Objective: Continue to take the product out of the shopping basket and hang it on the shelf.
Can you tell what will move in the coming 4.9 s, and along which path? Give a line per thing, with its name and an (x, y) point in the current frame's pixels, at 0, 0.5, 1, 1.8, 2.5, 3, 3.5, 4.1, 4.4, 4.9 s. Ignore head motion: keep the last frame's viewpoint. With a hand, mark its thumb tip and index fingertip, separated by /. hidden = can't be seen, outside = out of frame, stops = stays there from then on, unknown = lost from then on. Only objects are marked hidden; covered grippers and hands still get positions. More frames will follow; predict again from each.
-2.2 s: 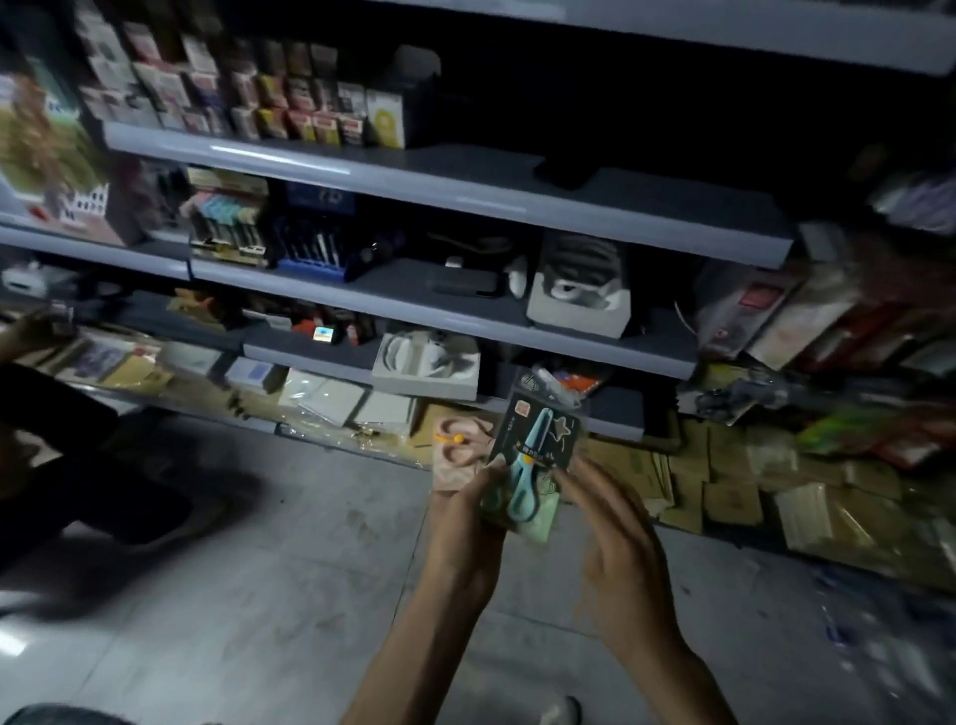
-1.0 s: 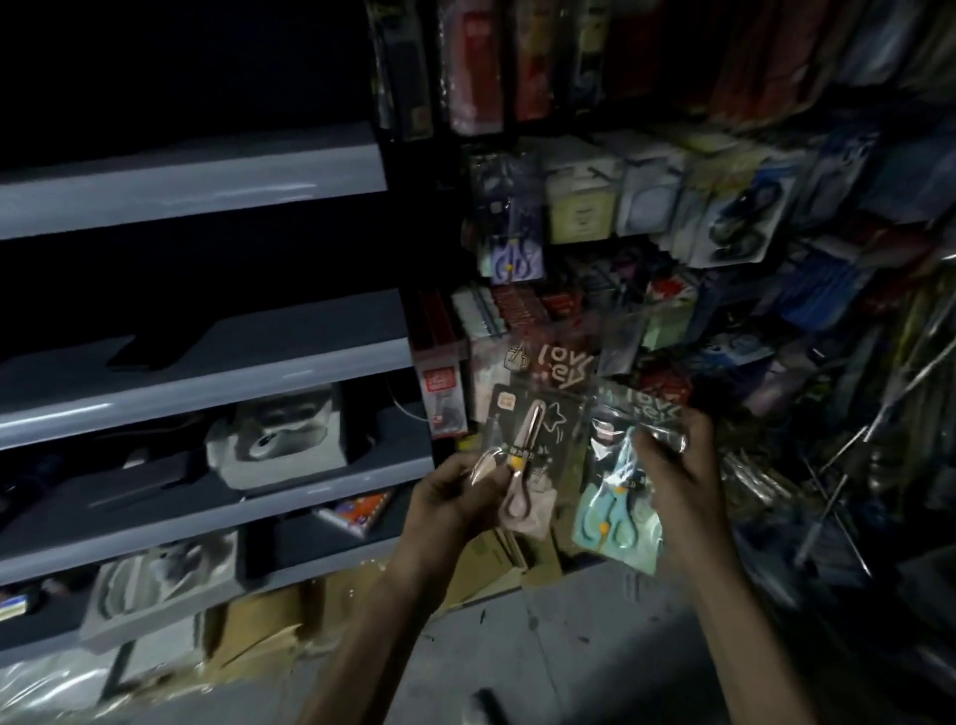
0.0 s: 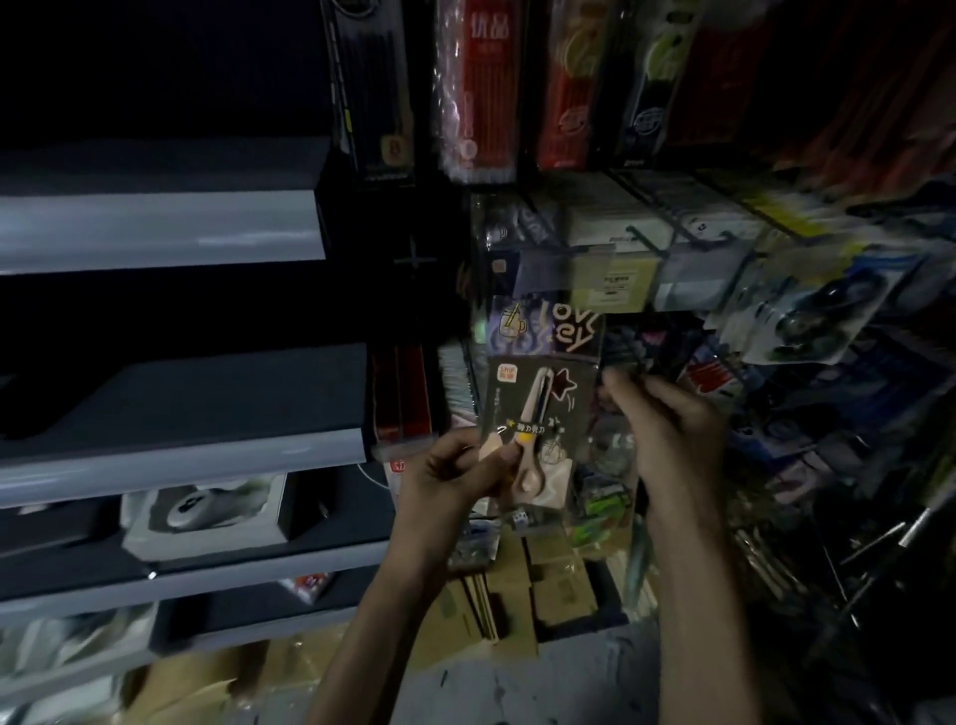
pink scissors pack: (538, 407) (625, 388) (635, 381) (613, 344) (590, 341) (581, 327) (575, 315) (575, 295) (560, 284) (549, 278)
teal scissors pack: (635, 523) (651, 484) (666, 449) (622, 413) (601, 418) hidden hidden hidden hidden hidden
left hand: (504, 455)/(504, 453) (540, 448)/(542, 443) (515, 307)/(518, 298) (528, 271)/(533, 243) (533, 293)/(534, 252) (517, 333)/(524, 313) (514, 359)/(509, 336) (512, 366)/(494, 329) (507, 341)/(486, 306) (500, 333)/(477, 319)
right hand: (617, 362)/(612, 408) (601, 347)/(589, 349) (590, 332)/(595, 335) (576, 273)/(569, 280) (564, 270)/(560, 270) (559, 273)/(561, 281) (556, 292)/(558, 297) (560, 327)/(571, 324) (547, 305)/(556, 311) (530, 322)/(553, 325)

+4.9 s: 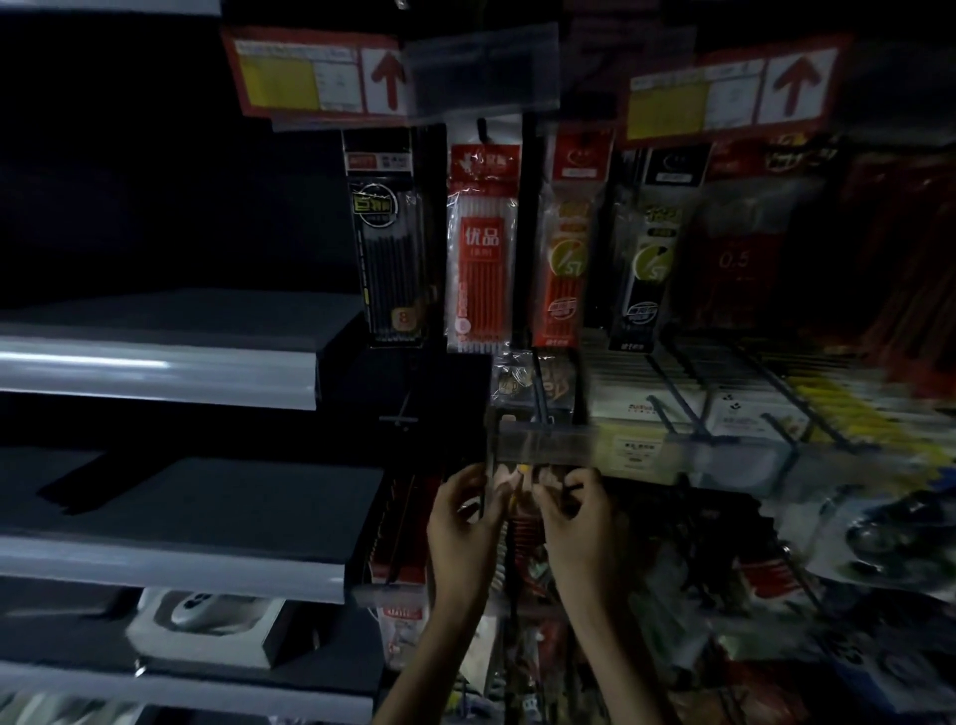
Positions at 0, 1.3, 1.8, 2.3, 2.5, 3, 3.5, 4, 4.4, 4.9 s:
teal scissors pack: hidden hidden hidden (512, 585) (517, 587) (534, 560) (571, 548) (557, 524) (555, 528) (541, 511)

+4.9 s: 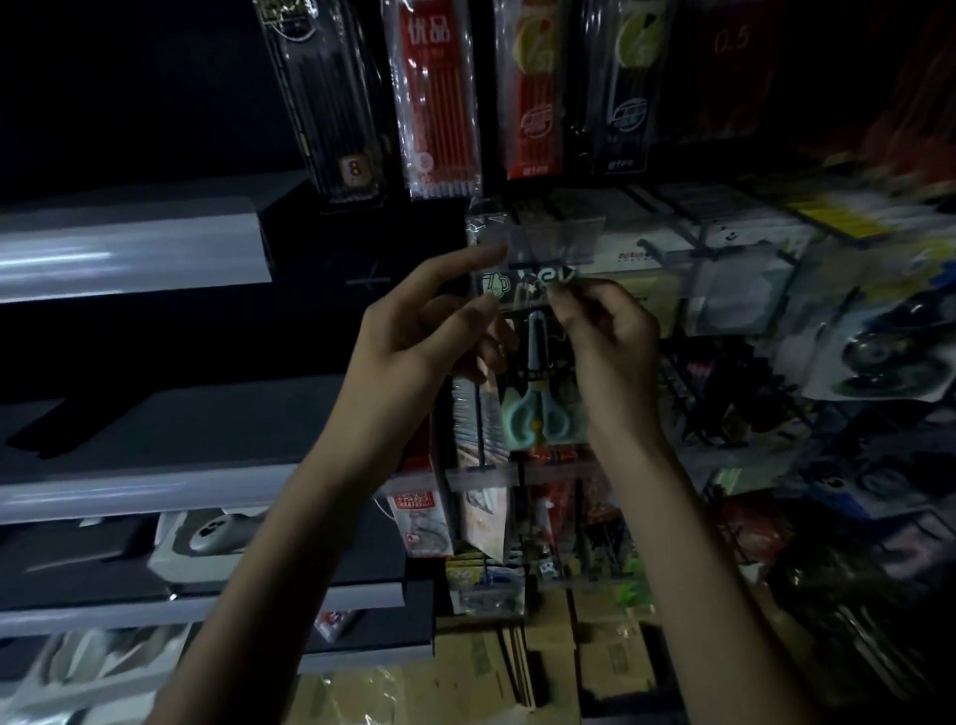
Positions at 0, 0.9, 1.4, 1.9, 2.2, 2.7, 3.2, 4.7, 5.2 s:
teal scissors pack: (538, 359) (531, 361) (528, 351) (519, 327) (524, 332) (521, 320) (522, 320) hidden hidden
left hand: (483, 304)/(498, 256) (490, 378)/(491, 360) (488, 381)/(485, 370) (485, 341)/(482, 339) (499, 362)/(487, 357) (498, 370)/(488, 369) (500, 371)/(477, 344) outside outside
right hand: (561, 287)/(554, 291) (557, 307)/(569, 299) (547, 368)/(585, 332) (533, 330)/(566, 303) (542, 354)/(572, 332) (539, 361)/(563, 359) (538, 358)/(569, 321) outside/(153, 670) outside

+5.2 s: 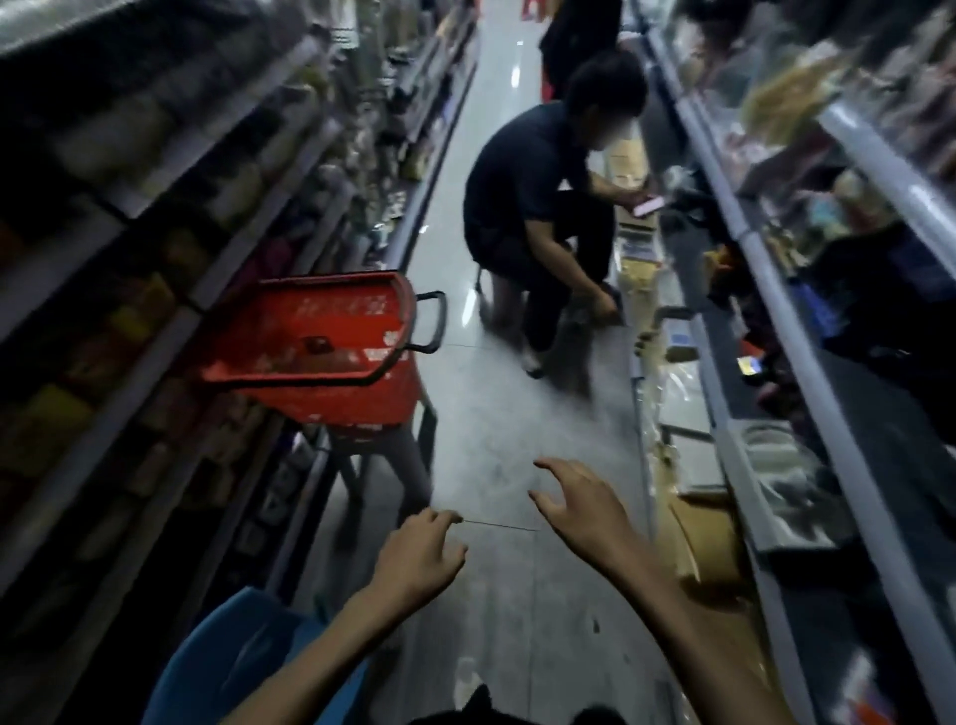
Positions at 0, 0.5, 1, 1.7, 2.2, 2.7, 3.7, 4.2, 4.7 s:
purple scissors pack: hidden (324, 388) (324, 388) (324, 388) (324, 388) (324, 388) (322, 405) (313, 347) (289, 276)
pink scissors pack: hidden (324, 364) (324, 364) (324, 364) (324, 364) (321, 391) (335, 405) (344, 352) (362, 281)
left hand: (470, 543)/(465, 516) (384, 395)/(370, 372) (385, 374)/(376, 380) (295, 358)/(289, 383) (297, 361)/(282, 374) (297, 363)/(285, 380) (293, 366)/(283, 382) (296, 352)/(285, 343) (285, 294)/(281, 282)
right hand: (537, 492)/(541, 463) (446, 404)/(440, 394) (398, 335)/(396, 331) (381, 343)/(378, 347) (351, 382)/(340, 360) (341, 389)/(334, 388) (336, 402)/(343, 398) (333, 357)/(339, 352) (339, 278)/(346, 274)

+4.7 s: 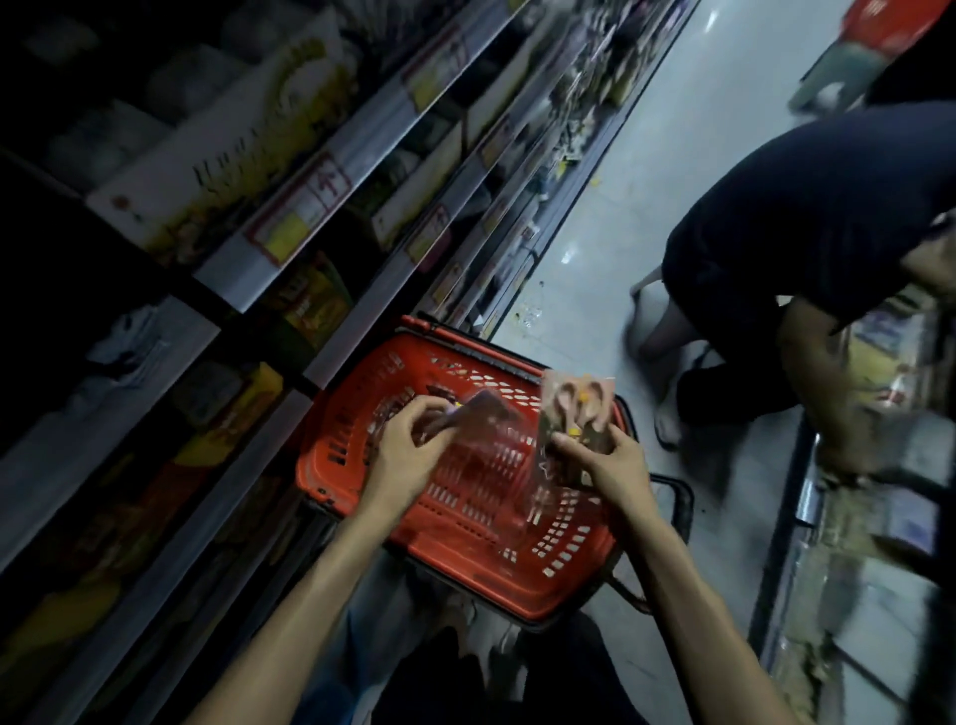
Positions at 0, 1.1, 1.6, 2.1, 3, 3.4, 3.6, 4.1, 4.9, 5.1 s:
purple scissors pack: (471, 419) (780, 652) outside outside hidden hidden hidden hidden hidden hidden
pink scissors pack: (574, 433) (842, 593) outside outside hidden hidden hidden hidden hidden hidden
left hand: (452, 438)/(454, 422) (856, 665)/(773, 550) outside outside unknown
right hand: (548, 443)/(559, 432) (890, 660)/(870, 608) outside outside unknown

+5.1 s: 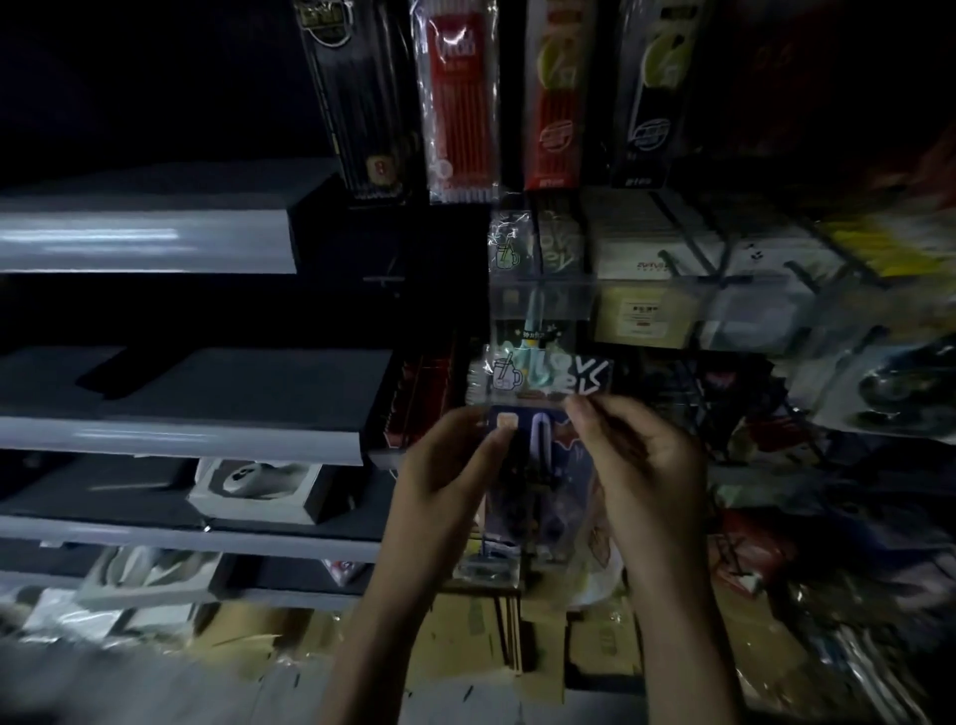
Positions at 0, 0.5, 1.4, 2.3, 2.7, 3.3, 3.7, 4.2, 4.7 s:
purple scissors pack: (541, 456) (567, 427) (531, 372) (522, 355) (529, 357) (540, 359) (534, 350) (533, 329) (534, 327)
pink scissors pack: (597, 553) (610, 492) (583, 437) (576, 439) (581, 442) (594, 482) (576, 477) hidden hidden
left hand: (502, 437)/(515, 419) (507, 341)/(506, 327) (533, 342)/(518, 269) (484, 342)/(494, 314) (493, 365)/(492, 354) (495, 390)/(492, 383) (491, 378)/(491, 377) (495, 357)/(490, 357) (504, 377)/(496, 375)
right hand: (575, 407)/(566, 405) (598, 381)/(597, 379) (572, 308)/(568, 315) (565, 303)/(563, 311) (564, 301)/(556, 328) (568, 379)/(578, 377) (557, 366)/(569, 372) (547, 348)/(561, 359) (549, 366)/(567, 372)

